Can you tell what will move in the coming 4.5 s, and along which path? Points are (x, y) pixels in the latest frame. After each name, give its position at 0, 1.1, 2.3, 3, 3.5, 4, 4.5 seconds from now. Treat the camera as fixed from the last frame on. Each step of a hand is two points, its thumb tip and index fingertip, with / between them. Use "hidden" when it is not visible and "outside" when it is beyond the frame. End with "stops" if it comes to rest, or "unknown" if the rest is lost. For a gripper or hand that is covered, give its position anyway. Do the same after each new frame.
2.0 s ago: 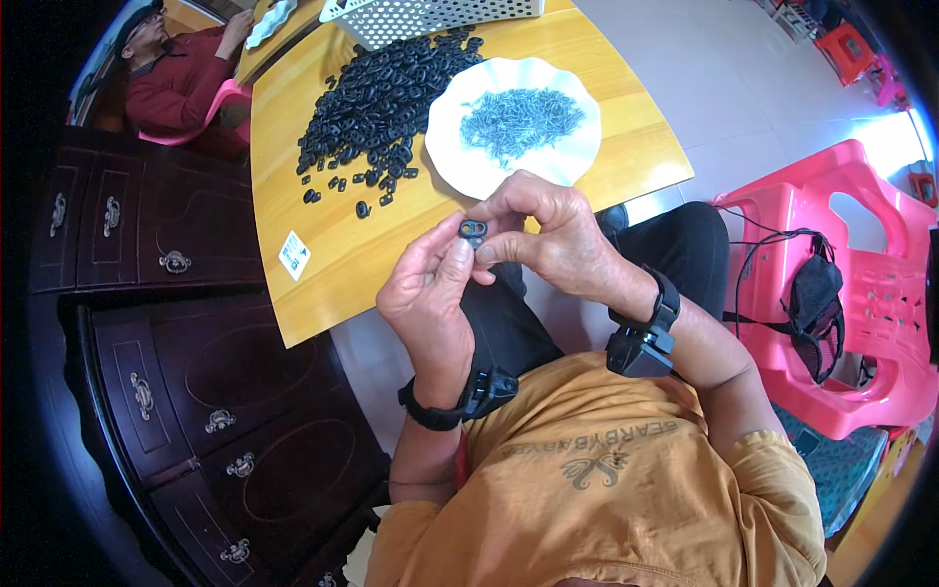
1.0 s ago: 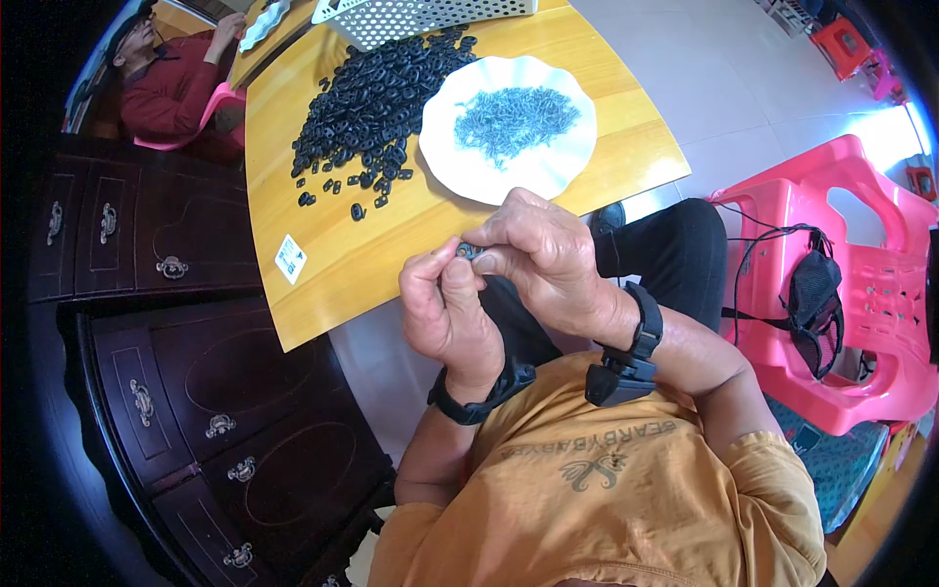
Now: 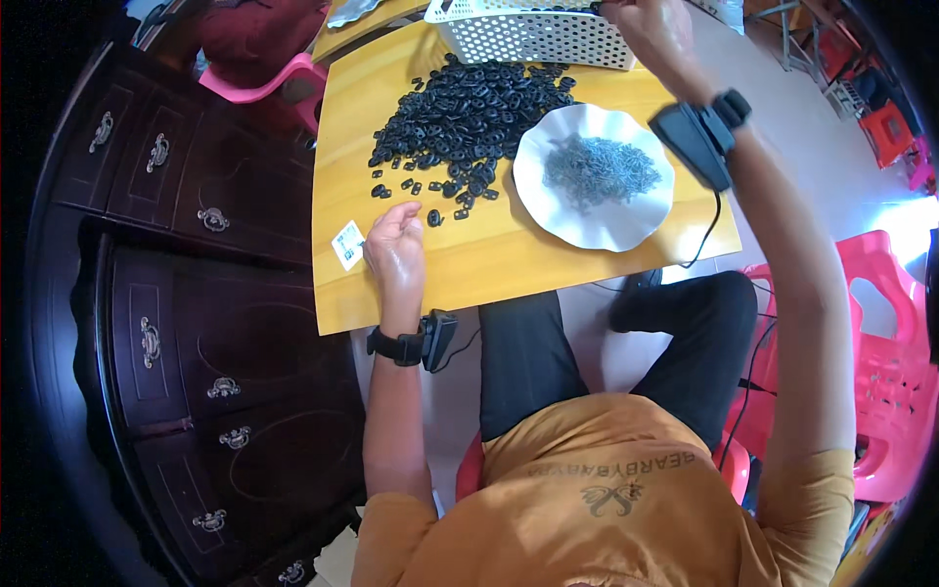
small black plastic insert: hidden hidden (513, 239) (562, 252) (559, 266) (543, 268) (540, 266)
left hand: (415, 219)/(414, 207) (460, 224)/(454, 220) (513, 243)/(493, 217) (562, 264)/(560, 247) (552, 266)/(554, 265) (535, 269)/(538, 264) (532, 268)/(535, 265)
right hand: (610, 10)/(607, 4) (628, 84)/(621, 78) (560, 107)/(553, 95) (583, 254)/(579, 260) (576, 276)/(571, 288) (603, 211)/(596, 208) (591, 201)/(589, 199)

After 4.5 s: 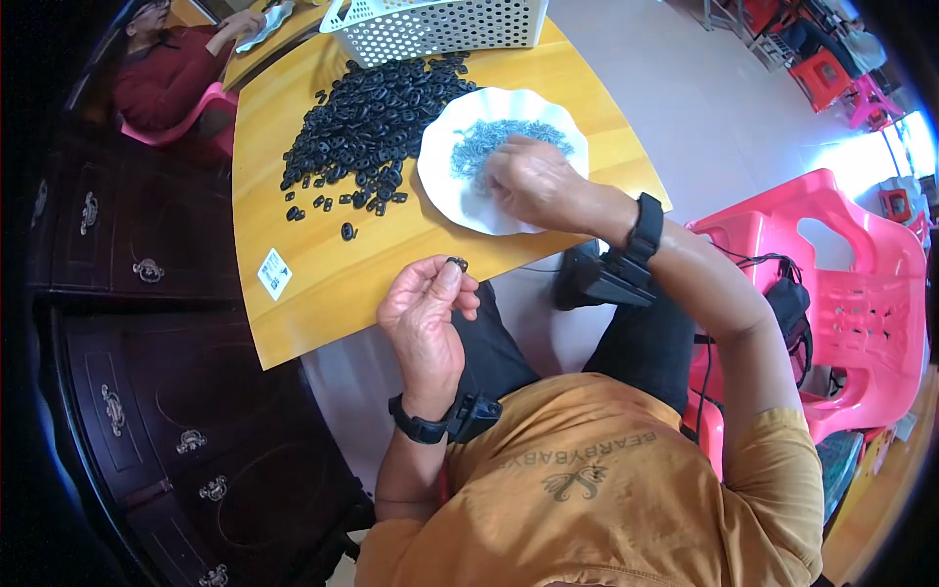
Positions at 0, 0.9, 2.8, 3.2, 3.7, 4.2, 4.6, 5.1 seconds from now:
small black plastic insert: (456, 263) (464, 238) (484, 180) (478, 180) (488, 196) (495, 211) (488, 217) (487, 222)
left hand: (448, 266)/(451, 262) (455, 240)/(459, 237) (480, 181)/(478, 174) (473, 180)/(471, 174) (478, 194)/(480, 190) (486, 207)/(489, 208) (479, 216)/(483, 216) (480, 225)/(484, 218)
right hand: (504, 185)/(502, 184) (509, 169)/(503, 167) (504, 182)/(505, 185) (505, 178)/(505, 183) (516, 192)/(514, 191) (516, 215)/(512, 211) stops

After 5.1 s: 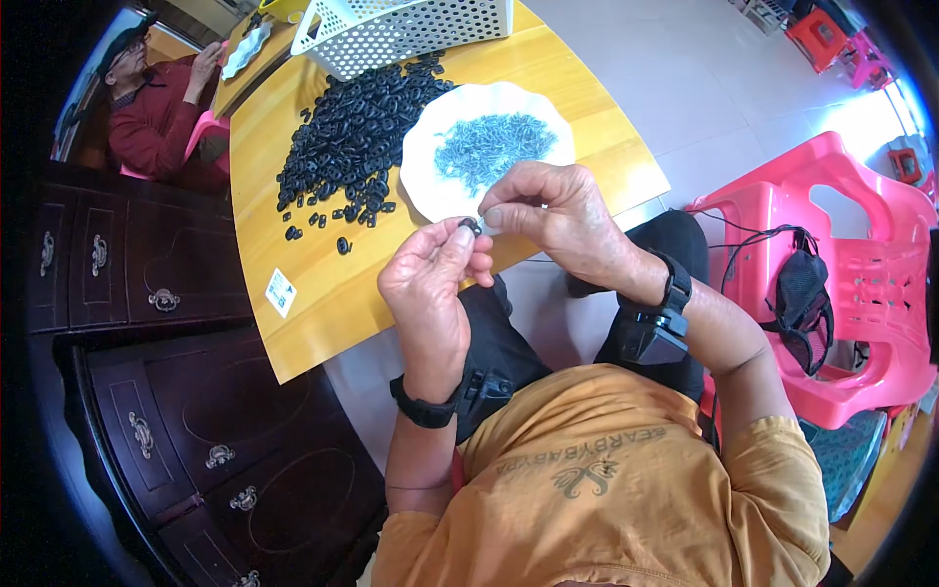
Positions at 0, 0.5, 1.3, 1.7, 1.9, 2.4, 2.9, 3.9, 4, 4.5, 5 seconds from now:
small black plastic insert: (469, 226) (473, 230) (447, 250) (370, 289) (349, 300) (353, 294) (402, 270) (446, 261) (450, 261) stops
black oval plastic shell: (343, 245) (343, 245) (343, 245) (343, 245) (347, 247) (349, 244) (426, 247) (457, 239) (457, 241) (456, 247) (458, 250)
tiny metal spring: (481, 222) (471, 231) (455, 245) (375, 280) (352, 292) (356, 286) (409, 261) (451, 252) (455, 252) (456, 257) hidden
left hand: (462, 230)/(467, 221) (465, 234)/(470, 225) (442, 256)/(447, 247) (362, 295)/(368, 286) (342, 307)/(348, 298) (342, 301)/(352, 292) (389, 278)/(399, 265) (441, 268)/(437, 252) (444, 268)/(439, 252) (446, 269)/(443, 256) (450, 269)/(447, 258)
right hand: (493, 218)/(489, 214) (493, 223)/(492, 219) (469, 244)/(468, 241) (372, 213)/(367, 207) (354, 230)/(354, 226) (367, 240)/(362, 231) (441, 254)/(432, 235) (475, 229)/(463, 229) (473, 231)/(463, 228) (472, 239)/(463, 231) (472, 249)/(464, 234)

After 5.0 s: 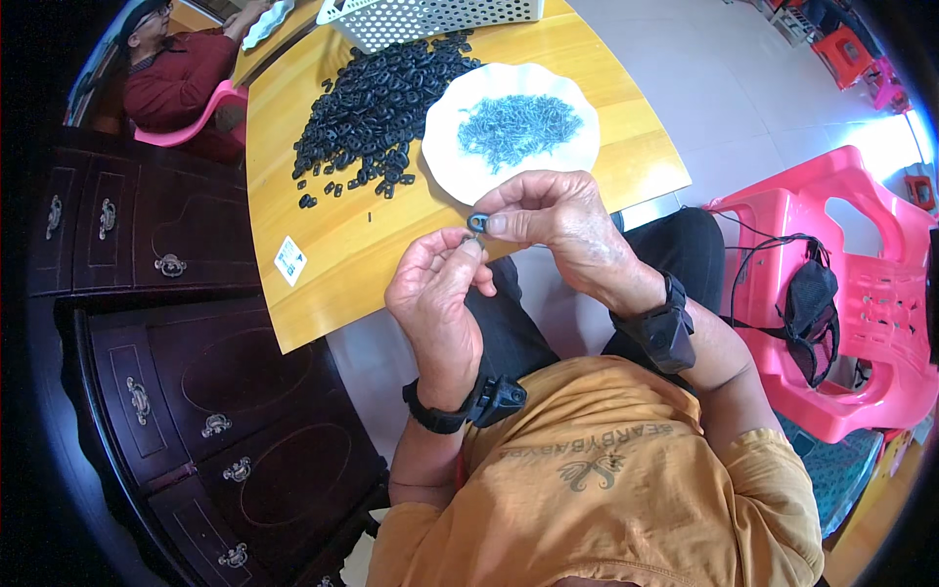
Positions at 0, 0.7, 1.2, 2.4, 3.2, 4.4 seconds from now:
black oval plastic shell: (478, 223) (481, 228) (482, 233) (485, 241) (482, 249) (462, 201)
left hand: (468, 243)/(465, 232) (480, 240)/(464, 222) (484, 245)/(466, 219) (472, 249)/(464, 230) (467, 260)/(454, 253) (456, 212)/(455, 206)
right hand: (492, 223)/(484, 208) (495, 228)/(488, 220) (499, 236)/(491, 224) (497, 260)/(487, 223) (487, 269)/(488, 237) (480, 214)/(472, 190)

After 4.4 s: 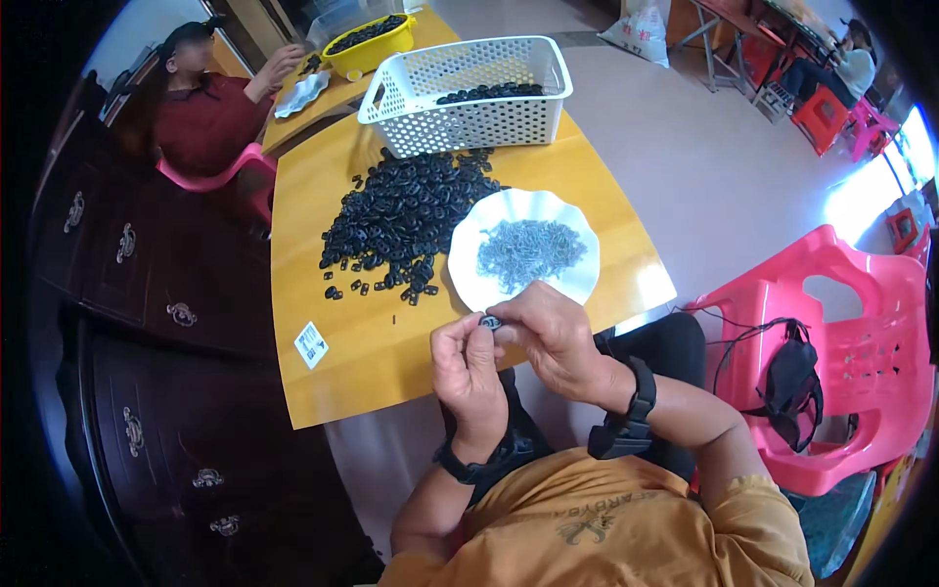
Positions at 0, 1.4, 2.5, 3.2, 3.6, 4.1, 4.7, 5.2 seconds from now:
small black plastic insert: hidden hidden (480, 333) (494, 321) (500, 327) (502, 331) stops
left hand: (482, 329)/(480, 322) (362, 288)/(363, 280) (473, 333)/(480, 329) (488, 324)/(492, 319) (498, 333)/(497, 322) (503, 337)/(499, 324) (505, 339)/(501, 328) (501, 342)/(499, 334)
right hand: (502, 331)/(497, 312) (538, 232)/(534, 226) (520, 280)/(515, 278) (519, 297)/(511, 288) (519, 314)/(514, 298) (518, 322)/(517, 305) (520, 321)/(520, 306) (513, 331)/(515, 315)

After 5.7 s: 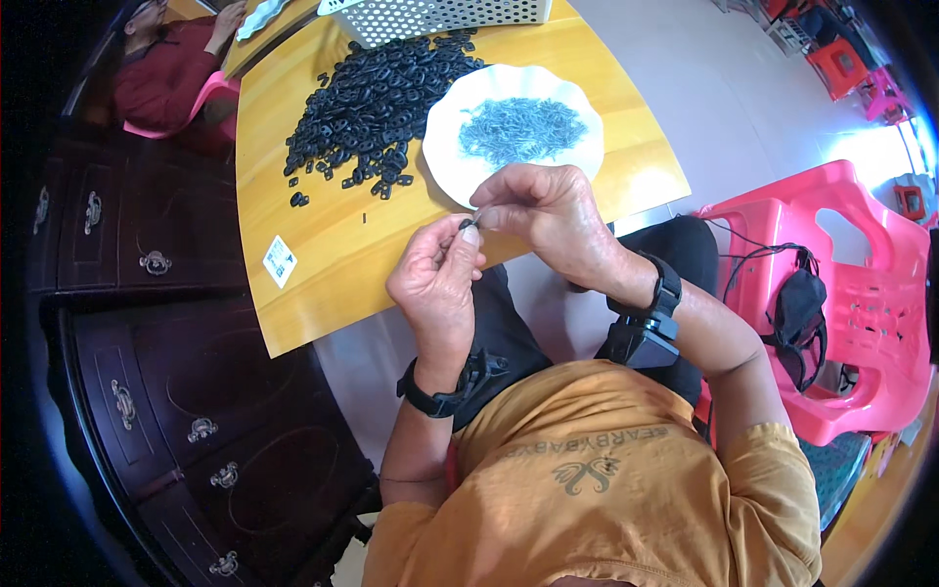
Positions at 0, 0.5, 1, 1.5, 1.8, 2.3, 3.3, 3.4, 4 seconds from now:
small black plastic insert: (467, 225) (465, 230) (415, 243) (393, 246) (393, 245) (423, 244) (388, 217) (387, 217) (368, 219)
tiny metal spring: (475, 216) (446, 226) (419, 236) (395, 238) (394, 237) (428, 237) (389, 213) (388, 212) (366, 213)
black oval plastic shell: (403, 181) (403, 181) (403, 181) (396, 187) (390, 192) (439, 221) (416, 211) (415, 210) hidden
left hand: (471, 230)/(465, 217) (470, 234)/(464, 225) (413, 245)/(417, 241) (389, 249)/(394, 244) (385, 248)/(392, 244) (417, 247)/(424, 240) (401, 216)/(387, 210) (400, 216)/(387, 210) (371, 223)/(370, 216)
right hand: (493, 216)/(482, 205) (484, 222)/(480, 218) (445, 209)/(438, 209) (396, 176)/(397, 170) (405, 194)/(392, 185) (455, 225)/(444, 202) (431, 213)/(427, 197) (431, 214)/(426, 197) (412, 186)/(408, 176)

